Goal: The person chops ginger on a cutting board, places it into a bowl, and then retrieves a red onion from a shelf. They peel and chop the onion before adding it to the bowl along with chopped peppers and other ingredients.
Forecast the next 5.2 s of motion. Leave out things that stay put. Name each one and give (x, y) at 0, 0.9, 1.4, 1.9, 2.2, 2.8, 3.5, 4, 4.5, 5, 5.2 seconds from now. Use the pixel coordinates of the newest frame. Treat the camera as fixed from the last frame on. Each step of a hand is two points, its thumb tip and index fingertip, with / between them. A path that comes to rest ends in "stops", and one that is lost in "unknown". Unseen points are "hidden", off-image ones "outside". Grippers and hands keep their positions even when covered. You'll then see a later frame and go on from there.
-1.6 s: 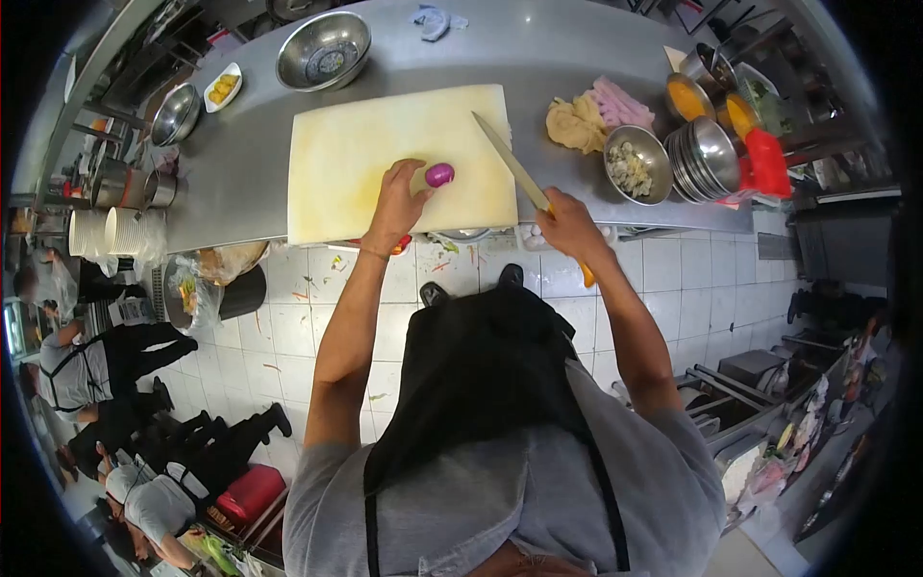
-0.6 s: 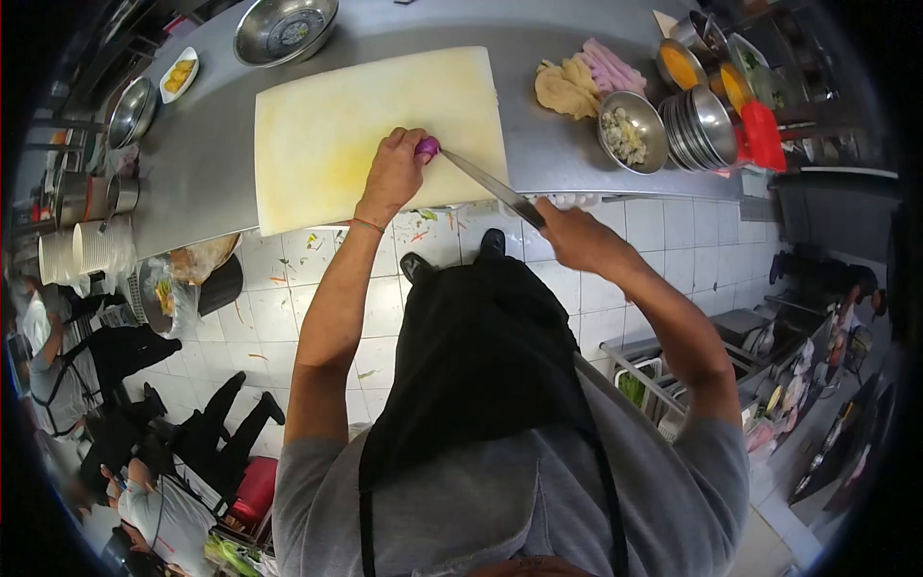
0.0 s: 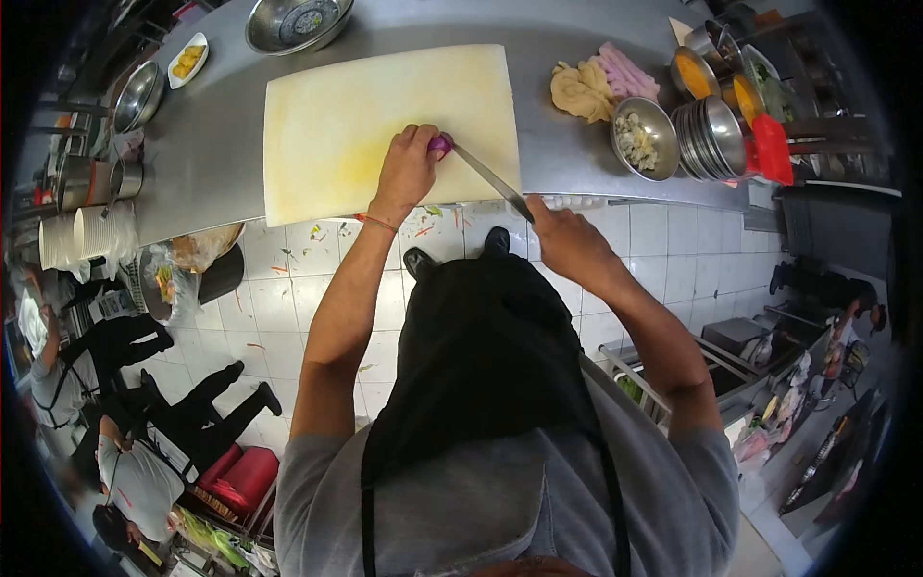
orange-handled chef's knife: (516, 201) (520, 205) (531, 229) (513, 217) (500, 199) (504, 203) (531, 249) (525, 196) (499, 186) (501, 181) (504, 192)
peeled red onion: (438, 144) (438, 144) (436, 144) (437, 143) (438, 144) (437, 140) (438, 141) (451, 156) stops
left hand: (438, 152)/(436, 134) (435, 153)/(431, 139) (431, 155)/(425, 143) (432, 157)/(424, 145) (433, 158)/(425, 146) (428, 156)/(422, 147) (421, 153)/(428, 135) (452, 165)/(451, 144) (450, 161)/(451, 145) (448, 162)/(445, 150) (446, 163)/(444, 150)
right hand: (548, 234)/(542, 210) (557, 249)/(550, 226) (559, 261)/(556, 239) (553, 257)/(541, 229) (540, 235)/(526, 207) (535, 238)/(524, 212) (554, 282)/(554, 260) (547, 234)/(545, 203) (532, 220)/(526, 201) stops

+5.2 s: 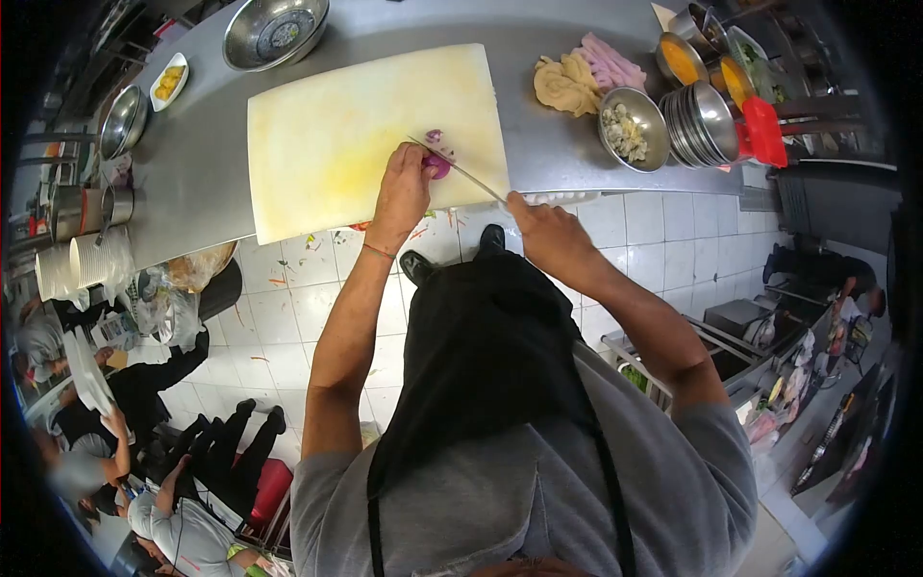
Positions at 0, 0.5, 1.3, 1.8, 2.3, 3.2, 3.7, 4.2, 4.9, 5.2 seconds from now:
orange-handled chef's knife: (492, 195) (479, 189) (476, 186) (458, 171) (475, 189) (447, 175) (441, 178) (433, 173) (431, 178) (424, 180)
left hand: (431, 169)/(428, 157) (431, 167)/(424, 159) (428, 171)/(420, 165) (428, 169)/(421, 162) (427, 172)/(426, 165) (415, 174)/(416, 167) (413, 174)/(412, 167) (409, 176)/(408, 171) stops
right hand: (526, 222)/(519, 205) (514, 219)/(505, 198) (516, 214)/(506, 193) (497, 200)/(487, 182) (509, 213)/(503, 197) (486, 206)/(473, 186) (476, 206)/(468, 189) (465, 204)/(458, 187) stops

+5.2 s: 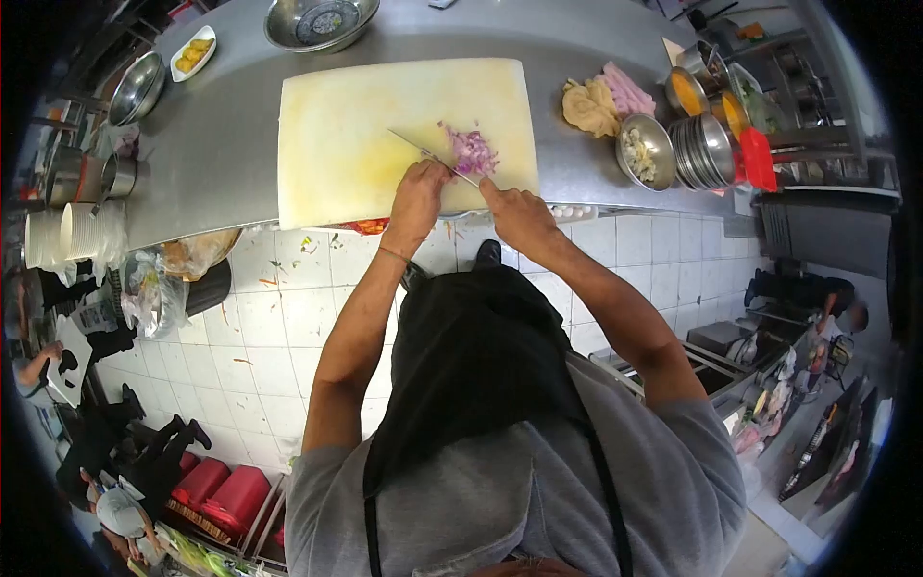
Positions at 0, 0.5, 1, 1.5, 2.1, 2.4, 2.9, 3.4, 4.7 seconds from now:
orange-handled chef's knife: (466, 179) (468, 185) (485, 187) (602, 239) (503, 200) (493, 198) (467, 199) (538, 187) (546, 216)
peeled red onion: (470, 153) (471, 154) (482, 156) (479, 154) (479, 155) (483, 154) hidden hidden (638, 154)
left hand: (447, 178)/(447, 174) (444, 179)/(447, 177) (488, 192)/(501, 165) (474, 160)/(479, 143) (500, 180)/(479, 122) (509, 159)/(490, 126) (464, 135)/(461, 124) (572, 108)/(570, 96) (434, 170)/(428, 159)
right hand: (504, 209)/(495, 193) (501, 214)/(491, 193) (522, 203)/(518, 184) (610, 248)/(615, 241) (508, 212)/(505, 218) (490, 209)/(491, 217) (457, 206)/(457, 208) (564, 190)/(571, 188) (578, 223)/(572, 229)

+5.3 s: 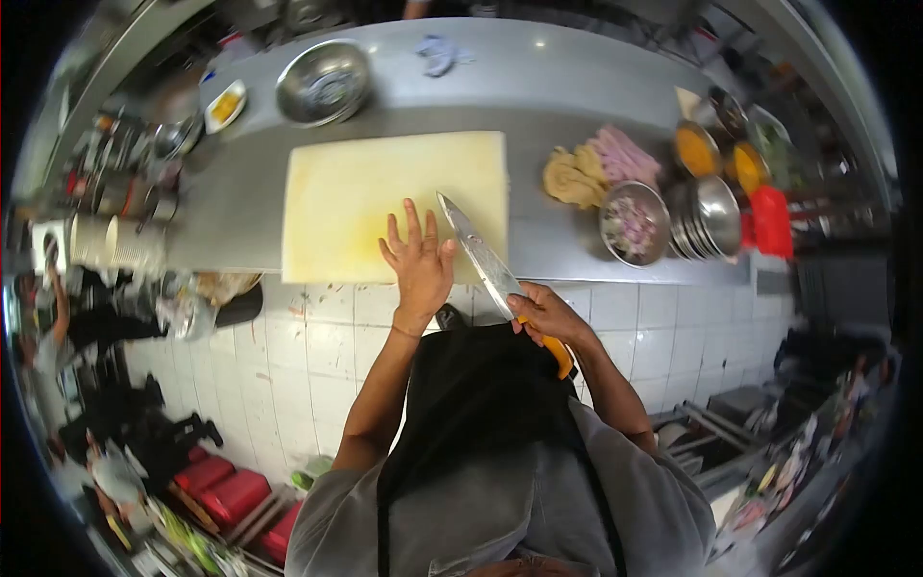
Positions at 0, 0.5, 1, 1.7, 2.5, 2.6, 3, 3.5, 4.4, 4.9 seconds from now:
orange-handled chef's knife: (503, 286) (650, 325) (663, 316) (456, 220) (431, 220) (432, 220) (443, 239) stops
peeled red onion: (629, 225) (629, 225) (629, 225) (629, 225) (629, 225) (629, 225) (629, 225) (664, 310) (775, 321) (814, 276)
small steel bowl of chopped ingredients: (635, 222) (635, 222) (635, 222) (635, 222) (635, 222) (635, 222) (635, 222) (666, 311) (780, 325) (820, 278)
left hand: (454, 243)/(438, 215) (650, 297)/(668, 278) (634, 221)/(635, 201) (425, 389)/(438, 383) (366, 336)/(361, 324) (367, 337)/(362, 325) (401, 369)/(396, 359) (430, 343)/(425, 332) (765, 313)/(760, 308) (807, 276)/(805, 274)
right hand: (511, 297)/(507, 305) (655, 332)/(644, 340) (662, 355)/(667, 350) (464, 258)/(470, 230) (429, 256)/(447, 231) (431, 256)/(448, 230) (596, 244)/(577, 247) (666, 339)/(663, 330) (785, 338)/(775, 333) (823, 286)/(809, 285)

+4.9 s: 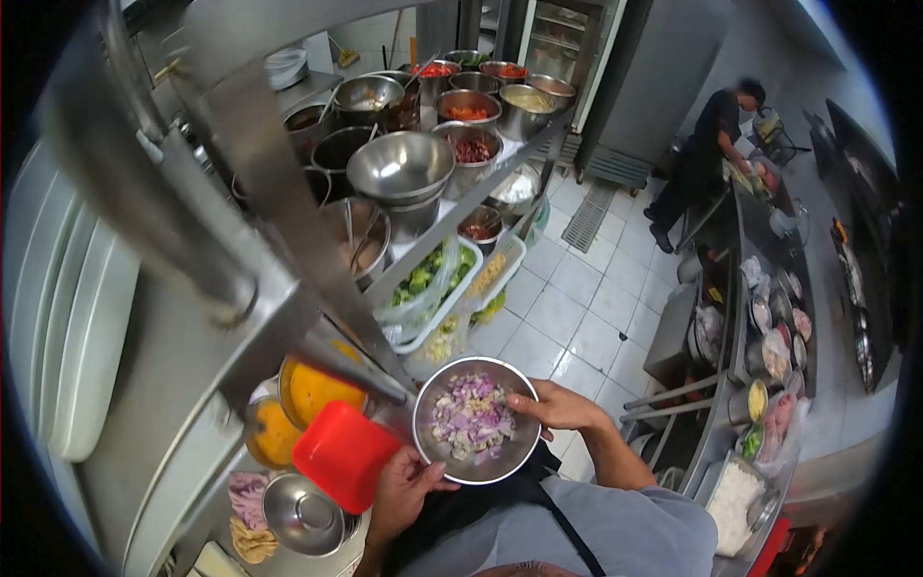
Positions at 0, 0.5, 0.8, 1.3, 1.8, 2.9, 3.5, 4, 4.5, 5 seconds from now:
peeled red onion: (472, 418) (482, 302) (486, 289) (517, 246) (534, 210) (543, 289) (521, 531) outside outside outside
small steel bowl of chopped ingredients: (476, 420) (484, 303) (489, 288) (521, 243) (537, 205) (548, 286) (529, 533) outside outside outside
pinch of chopped red peppers: hidden hidden hidden (458, 125) (464, 105) (548, 294) (535, 526) outside outside outside
left hand: (439, 463)/(438, 457) (473, 357)/(462, 348) (494, 343)/(475, 332) (516, 293)/(514, 291) (530, 249)/(529, 249) (542, 337)/(540, 341) (545, 543)/(549, 543) outside outside outside
right hand: (509, 398)/(502, 399) (533, 246)/(519, 254) (546, 179)/(535, 182) (470, 118)/(454, 127) (468, 104)/(459, 106) (524, 121)/(511, 117) (514, 408)/(521, 402) (493, 499)/(465, 511) outside (416, 532)/(409, 527)

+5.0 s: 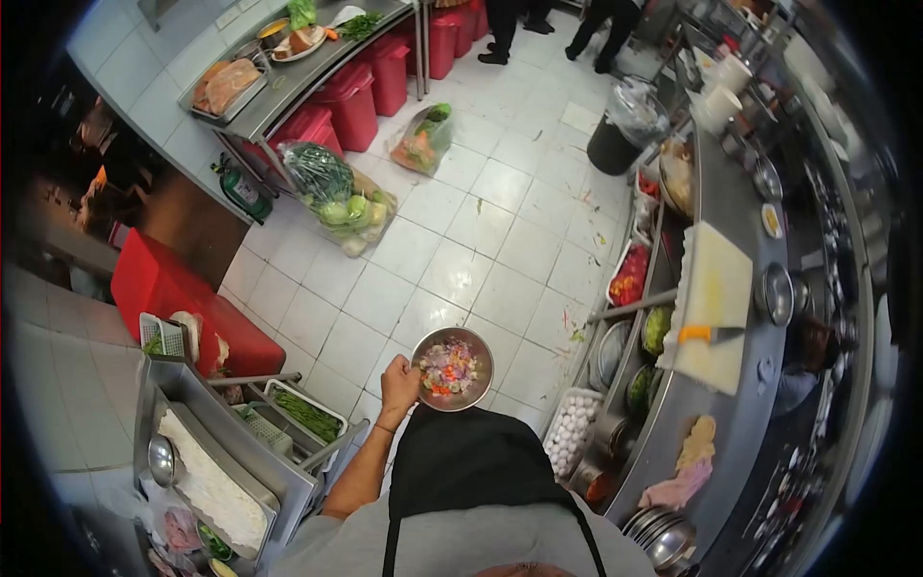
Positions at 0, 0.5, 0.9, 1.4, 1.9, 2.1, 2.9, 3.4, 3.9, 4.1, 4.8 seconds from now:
peeled red onion: (450, 366) (450, 306) (497, 243) (479, 220) (443, 164) (435, 158) (485, 178) (522, 256) (526, 300) (528, 309) (571, 391)
small steel bowl of chopped ingredients: (451, 368) (451, 307) (499, 245) (480, 220) (447, 164) (439, 159) (488, 179) (523, 259) (525, 297) (530, 302) (576, 388)
pinch of chopped red peppers: (446, 379) (443, 323) (490, 254) (477, 231) (440, 174) (431, 168) (480, 183) (518, 264) (520, 296) (521, 307) (563, 387)
left hand: (413, 370)/(407, 376) (412, 305)/(407, 313) (459, 240)/(454, 248) (444, 219)/(438, 228) (422, 167)/(418, 174) (413, 160)/(409, 166) (468, 166)/(462, 170) (516, 233)/(508, 231) (513, 273)/(501, 266) (522, 271)/(512, 266) (572, 357)/(578, 348)
right hand: (555, 467)/(559, 463) (571, 402)/(571, 396) (573, 326)/(572, 323) (563, 278)/(560, 277) (556, 291)/(555, 293) (550, 288)/(550, 288) (514, 367)/(515, 368) (510, 399)/(509, 398) (486, 427)/(480, 427) (483, 423)/(480, 421) (426, 443)/(422, 437)

